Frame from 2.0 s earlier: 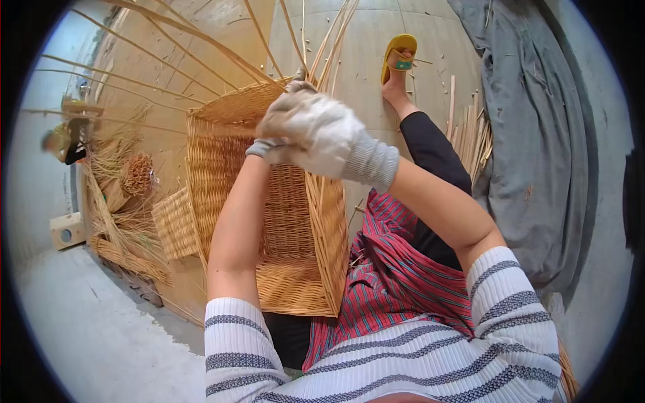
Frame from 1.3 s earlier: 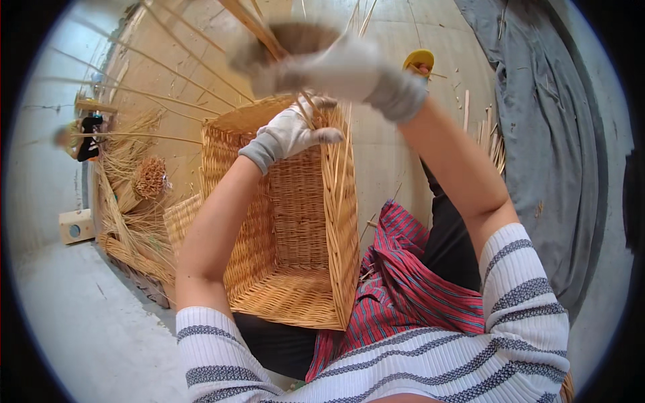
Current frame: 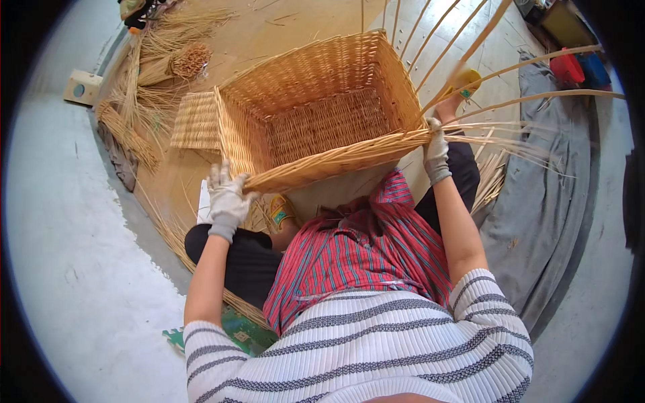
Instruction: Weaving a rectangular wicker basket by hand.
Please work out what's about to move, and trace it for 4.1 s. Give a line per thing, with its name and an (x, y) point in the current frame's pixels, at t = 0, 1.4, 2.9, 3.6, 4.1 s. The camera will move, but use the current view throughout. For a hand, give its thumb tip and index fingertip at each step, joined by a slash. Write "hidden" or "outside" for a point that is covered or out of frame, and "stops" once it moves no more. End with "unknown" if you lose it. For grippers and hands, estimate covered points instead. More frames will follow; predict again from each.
rectangular wicker basket with long loose stakes: (314, 116) (302, 115) (293, 110) (292, 117) (300, 110)
left hand: (250, 187)/(239, 175) (232, 157)/(223, 147) (268, 155)/(267, 154) (345, 151)/(340, 138) (300, 89)/(303, 83)
right hand: (434, 121)/(424, 121) (428, 95)/(423, 98) (402, 144)/(396, 138) (382, 132)/(383, 134) (385, 130)/(384, 133)

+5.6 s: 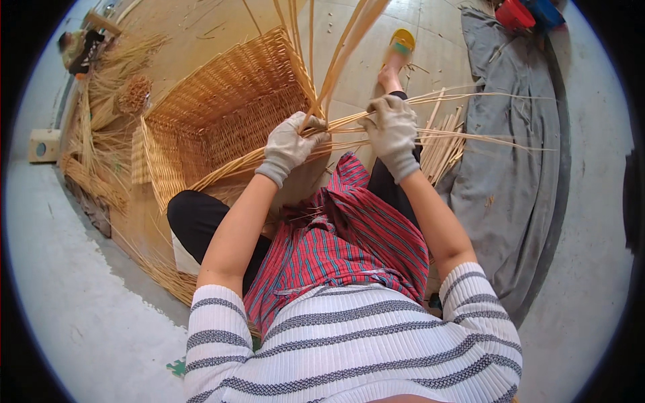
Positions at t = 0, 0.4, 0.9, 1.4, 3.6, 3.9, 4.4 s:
left hand: (327, 136)/(322, 127) (325, 133)/(318, 126) (329, 135)/(322, 126) (327, 139)/(322, 126) (330, 136)/(326, 113) (317, 157)/(328, 115) (318, 150)/(329, 123)
right hand: (362, 118)/(369, 113) (380, 141)/(385, 140) (349, 138)/(343, 121) (335, 107)/(331, 83) (362, 103)/(364, 95) (342, 108)/(338, 109) (383, 101)/(383, 109)

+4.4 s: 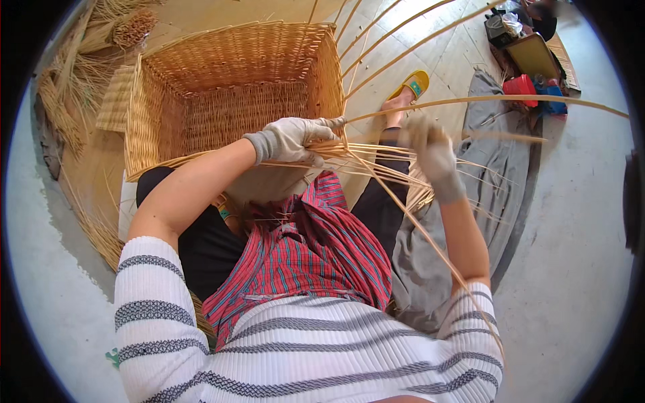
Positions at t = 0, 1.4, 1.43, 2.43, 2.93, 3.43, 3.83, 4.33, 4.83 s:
rectangular wicker basket with long loose stakes: (236, 101) (239, 102) (240, 101) (225, 103) (246, 98) (256, 100) (248, 101) stops
left hand: (321, 165)/(340, 142) (329, 150)/(328, 143) (328, 154)/(328, 144) (337, 156)/(334, 143) (320, 164)/(330, 146) (320, 166)/(330, 152) (324, 165)/(327, 154) (329, 166)/(334, 154) (332, 170)/(335, 162)
right hand: (406, 145)/(401, 151) (391, 148)/(397, 150) (391, 148)/(397, 150) (389, 153)/(397, 153) (382, 148)/(386, 148) (378, 150)/(383, 148) (312, 121)/(296, 99) (370, 128)/(363, 114) (361, 91)/(364, 89)

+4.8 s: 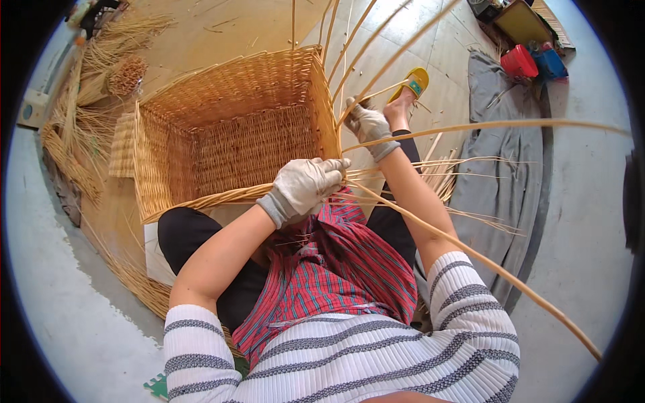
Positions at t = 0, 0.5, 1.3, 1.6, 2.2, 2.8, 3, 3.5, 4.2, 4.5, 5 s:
rectangular wicker basket with long loose stakes: (240, 133) (242, 135) (236, 137) (234, 137) (238, 134) (238, 134) (240, 133) (238, 133) (245, 136) (237, 139) (253, 137)
left hand: (337, 187)/(339, 178) (333, 186)/(338, 172) (334, 186)/(338, 166) (336, 184)/(337, 166) (327, 183)/(328, 173) (321, 181)/(325, 164) (335, 190)/(335, 165) (331, 186)/(334, 175) (337, 185)/(339, 171) (333, 181)/(332, 170) (328, 177)/(323, 171)
right hand: (353, 100)/(356, 97) (345, 96)/(343, 97) (369, 104)/(380, 71) (420, 122)/(387, 81) (361, 108)/(351, 108) (334, 126)/(339, 114) (334, 125)/(337, 114) (348, 132)/(352, 125) (336, 115)/(337, 117) (367, 143)/(364, 145) (380, 184)/(372, 190)

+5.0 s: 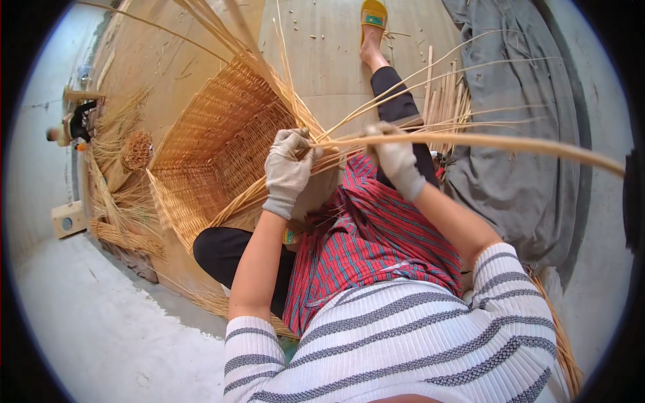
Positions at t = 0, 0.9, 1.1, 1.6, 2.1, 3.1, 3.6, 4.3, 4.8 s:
rectangular wicker basket with long loose stakes: (234, 151) (233, 148) (223, 155) (225, 148) (227, 154) (229, 148) (219, 169) (232, 158) (233, 166)
left hand: (318, 150)/(309, 147) (324, 151)/(316, 126) (321, 154)/(312, 126) (319, 156)/(319, 138) (335, 153)/(326, 145) (329, 142)/(328, 136) (317, 150)/(294, 137) (324, 178)/(320, 165) (328, 179)/(326, 176)
right hand: (367, 134)/(363, 144) (265, 100)/(237, 94) (261, 42)/(231, 34) (298, 115)/(289, 99) (322, 125)/(332, 118) (338, 110)/(342, 105) (314, 122)/(317, 108) (325, 147)/(335, 136) (348, 157)/(336, 148)

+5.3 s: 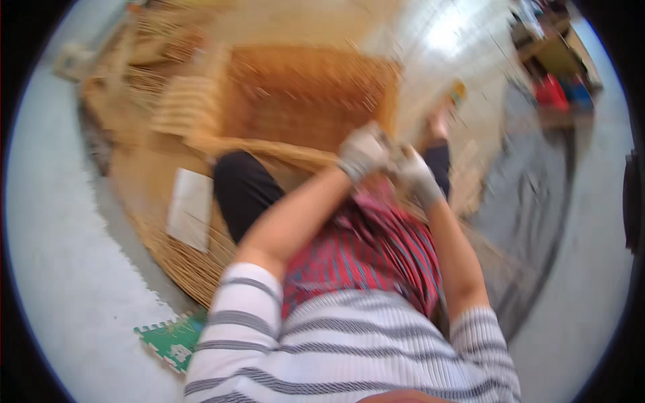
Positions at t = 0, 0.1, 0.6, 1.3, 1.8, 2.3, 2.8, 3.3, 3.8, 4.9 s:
rectangular wicker basket with long loose stakes: (300, 106) (305, 113) (296, 108) (299, 112) (299, 112) (295, 114) (302, 110) (315, 116) (312, 113) (308, 115)
left hand: (384, 140)/(377, 141) (393, 152)/(384, 146) (382, 157)/(372, 152) (380, 163)/(374, 158) (379, 164)/(383, 149) (381, 161)/(382, 146) (371, 152)/(373, 137) (369, 166)/(374, 145) (369, 165)/(377, 143) (382, 163)/(388, 132)
right hand: (383, 165)/(385, 156) (383, 171)/(391, 158) (400, 157)/(396, 148) (402, 111)/(400, 89) (405, 107)/(407, 105) (434, 116)/(436, 110) (436, 108)/(419, 105) (401, 208)/(401, 205) (376, 168)/(381, 154) (417, 111)/(413, 93)

